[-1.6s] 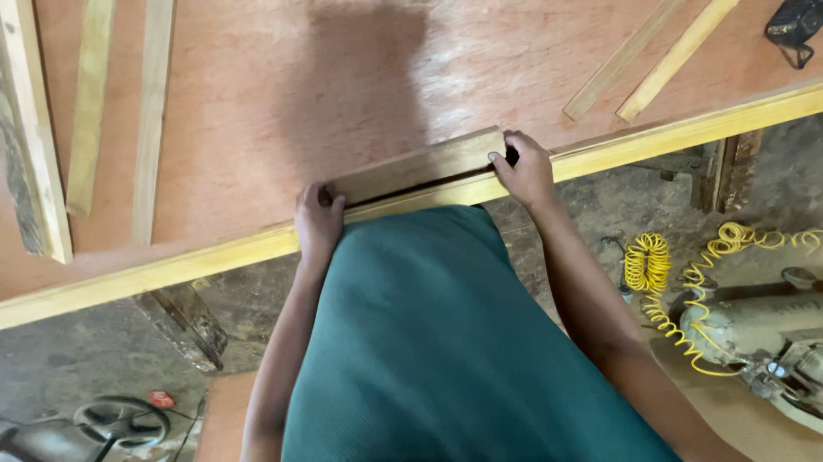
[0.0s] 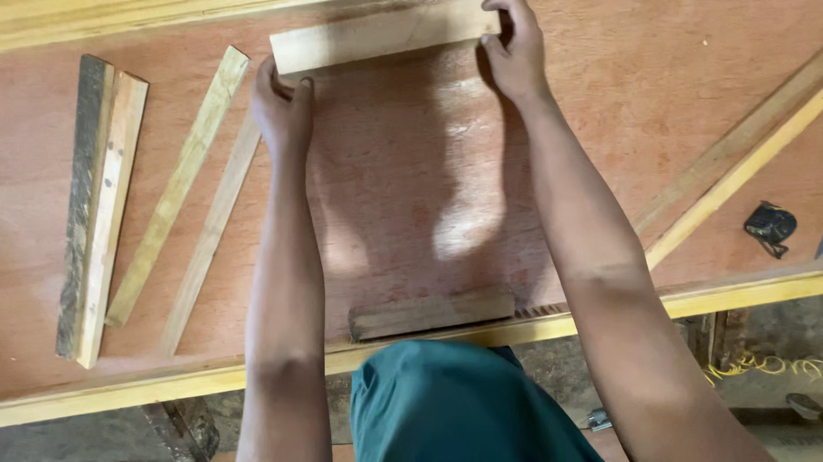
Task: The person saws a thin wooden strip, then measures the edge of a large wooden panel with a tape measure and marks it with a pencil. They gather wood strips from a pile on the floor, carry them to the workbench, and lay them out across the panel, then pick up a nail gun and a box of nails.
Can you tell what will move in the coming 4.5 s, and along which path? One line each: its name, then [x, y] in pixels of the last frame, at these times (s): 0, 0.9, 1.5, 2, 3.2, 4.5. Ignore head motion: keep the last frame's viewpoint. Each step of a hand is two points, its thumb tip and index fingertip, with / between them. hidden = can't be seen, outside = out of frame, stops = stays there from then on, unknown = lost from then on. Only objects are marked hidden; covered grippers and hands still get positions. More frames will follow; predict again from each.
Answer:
short pale wooden block: [383, 35] [389, 35] [394, 52] [397, 39] [408, 16] outside
wood strip with dark bark face: [84, 205] [84, 205] [84, 205] [84, 205] [84, 205] [113, 177]
knotty orange wood strip: [113, 218] [113, 218] [113, 218] [113, 218] [113, 218] [138, 191]
left hand: [309, 62]/[267, 21] [306, 47]/[288, 28] [306, 28]/[283, 31] [305, 42]/[290, 36] [299, 10]/[271, 2] [143, 236]/[68, 214]
right hand: [474, 13]/outside [468, 46]/outside outside/[503, 32] [465, 46]/outside [475, 14]/outside [454, 312]/[467, 285]

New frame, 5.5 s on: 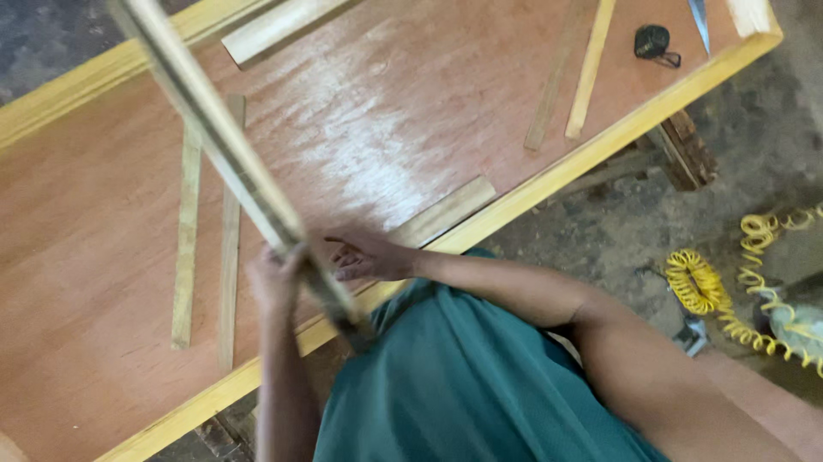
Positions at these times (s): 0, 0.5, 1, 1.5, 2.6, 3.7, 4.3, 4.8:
wood strip with dark bark face: [221, 160] [286, 152] [275, 179] [291, 183] [302, 177] [313, 203] [315, 203] [319, 210]
knotty orange wood strip: [235, 151] [490, 52] [440, 62] [449, 96] [447, 100] [462, 128] stops
left hand: [299, 249]/[295, 245] [324, 219]/[317, 217] [310, 217]/[287, 215] [323, 204]/[301, 210] [345, 242]/[324, 228] [374, 285]/[339, 263] [376, 290]/[339, 257] [374, 287]/[355, 259]
right hand: [337, 275]/[321, 233] [503, 123]/[511, 126] [470, 126]/[475, 111] [471, 133]/[474, 120] [483, 175]/[475, 155] [496, 199]/[489, 171] [498, 205]/[482, 171] [497, 206]/[481, 178]

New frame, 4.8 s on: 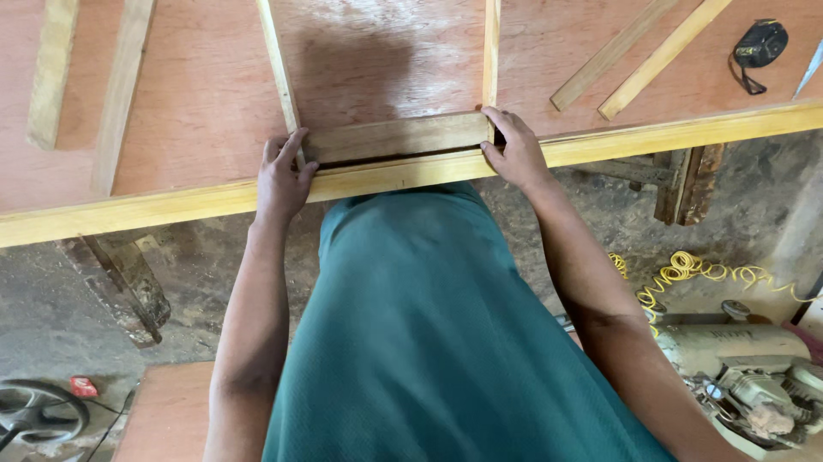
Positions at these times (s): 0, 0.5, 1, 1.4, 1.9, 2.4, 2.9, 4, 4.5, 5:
wood strip with dark bark face: [274, 51] [273, 49] outside outside stops
knotty orange wood strip: [491, 38] [492, 36] outside stops
thin brown wood strip: [620, 45] [620, 45] [654, 11] [653, 3] outside outside outside outside outside outside
smooth yellow wood strip: [671, 51] [671, 51] [671, 51] [671, 51] [671, 51] outside outside outside outside [741, 52]
left hand: [316, 168]/[305, 129] [315, 168]/[305, 128] [297, 151]/[268, 108] [429, 110]/[428, 70] [548, 76]/[540, 48] [561, 69]/[535, 27] [573, 64]/[555, 32] [580, 64]/[558, 14] [565, 104]/[548, 63] [514, 415]/[532, 408]
right hand: [483, 146]/[484, 106] [484, 145]/[485, 107] [563, 60]/[605, 53] [544, 72]/[564, 83] [567, 53]/[584, 24] [626, 39]/[674, 25] [705, 15]/outside [716, 17]/outside [688, 71]/[708, 65] [605, 203]/[627, 200]

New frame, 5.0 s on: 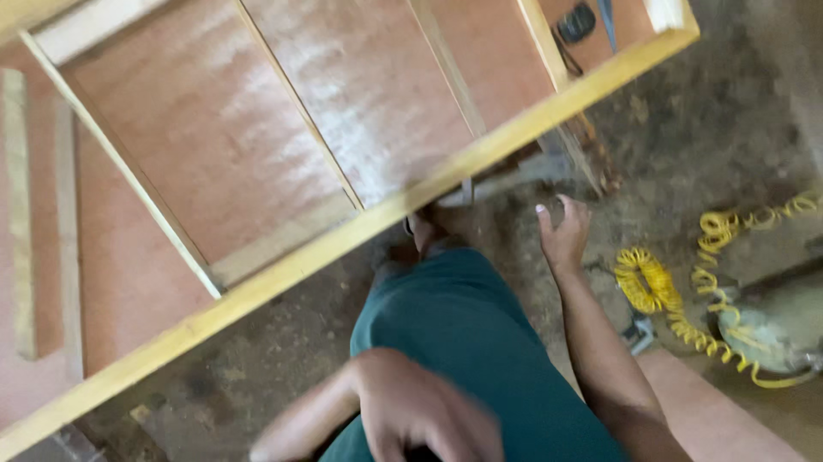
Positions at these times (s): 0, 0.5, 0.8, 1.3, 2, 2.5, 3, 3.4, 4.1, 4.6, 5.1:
left hand: [434, 461]/[458, 447] outside outside [602, 280]/[595, 274] [764, 234]/[759, 227] outside outside outside outside outside outside
right hand: [540, 208]/[558, 196] [577, 313]/[591, 313] [598, 359]/[604, 366] [629, 353]/[627, 358] [733, 283]/[719, 290] outside outside outside outside outside outside

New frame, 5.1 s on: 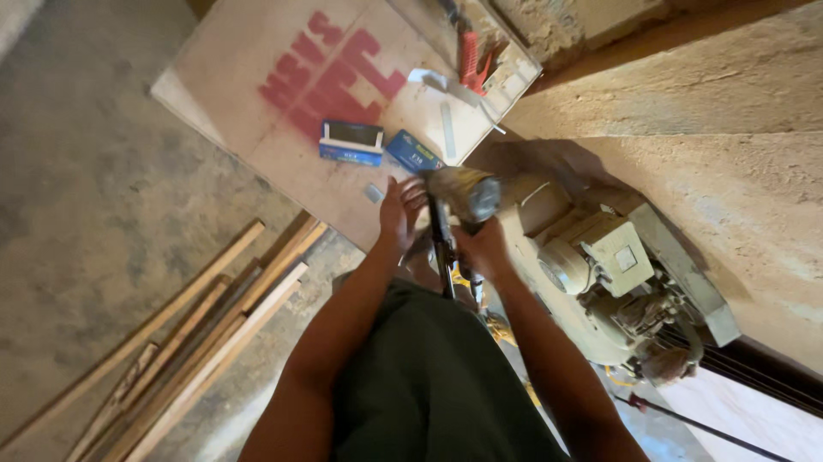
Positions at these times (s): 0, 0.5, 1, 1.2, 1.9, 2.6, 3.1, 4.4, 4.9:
pneumatic nail gun: [459, 216] [451, 215] [494, 222] [499, 227] [489, 238] [552, 228] [548, 231] stops
short strip of nails: [373, 193] [373, 193] [373, 193] [373, 194] [373, 197] [498, 181] hidden hidden hidden
left hand: [389, 170]/[420, 169] [416, 177]/[435, 173] [431, 127]/[437, 111] [412, 134]/[423, 111] [365, 200]/[367, 185] [503, 188]/[498, 180] [498, 203]/[504, 188] [483, 207]/[489, 180] [486, 209]/[499, 179]
right hand: [456, 226]/[466, 218] [450, 238]/[464, 237] [484, 241]/[490, 243] [487, 243]/[493, 242] [476, 255]/[481, 259] [539, 245]/[527, 254] [529, 248]/[520, 253] [510, 240]/[506, 239] [509, 240]/[506, 239]

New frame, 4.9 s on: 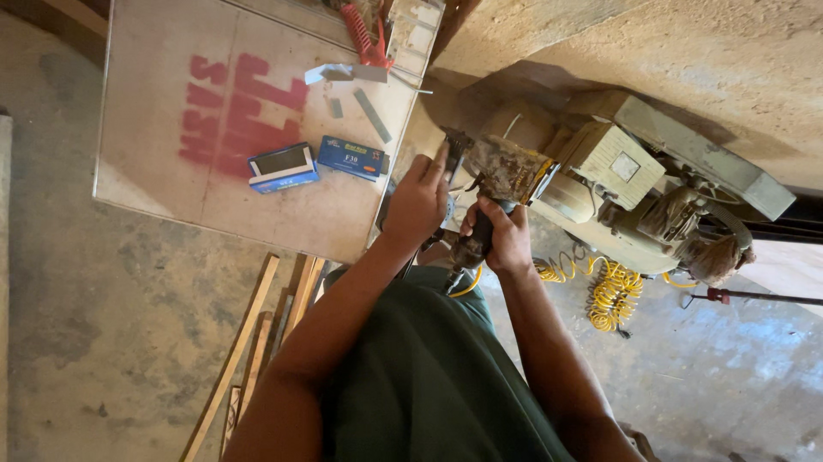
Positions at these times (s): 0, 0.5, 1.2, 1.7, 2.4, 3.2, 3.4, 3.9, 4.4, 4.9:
pneumatic nail gun: [489, 186] [487, 187] [517, 162] [496, 172] [495, 188] [497, 188] [499, 190] [539, 190] [547, 218] [542, 217]
small silver strip of nails: hidden hidden hidden hidden hidden hidden [296, 150] [329, 156] [283, 138] [343, 106]
left hand: [446, 176]/[446, 142] [439, 180]/[434, 163] [374, 191]/[401, 198] [395, 171]/[420, 169] [294, 161]/[295, 153] [292, 152]/[293, 151] [286, 157]/[288, 156] [323, 156]/[323, 143] [270, 135]/[280, 126] [334, 99]/[341, 72]
right hand: [482, 198]/[479, 198] [484, 198]/[480, 196] [532, 166]/[522, 170] [503, 177]/[496, 187] [498, 197]/[495, 201] [499, 198]/[496, 202] [500, 200]/[498, 203] [542, 202]/[535, 205] [549, 228]/[543, 231] [547, 228]/[539, 234]

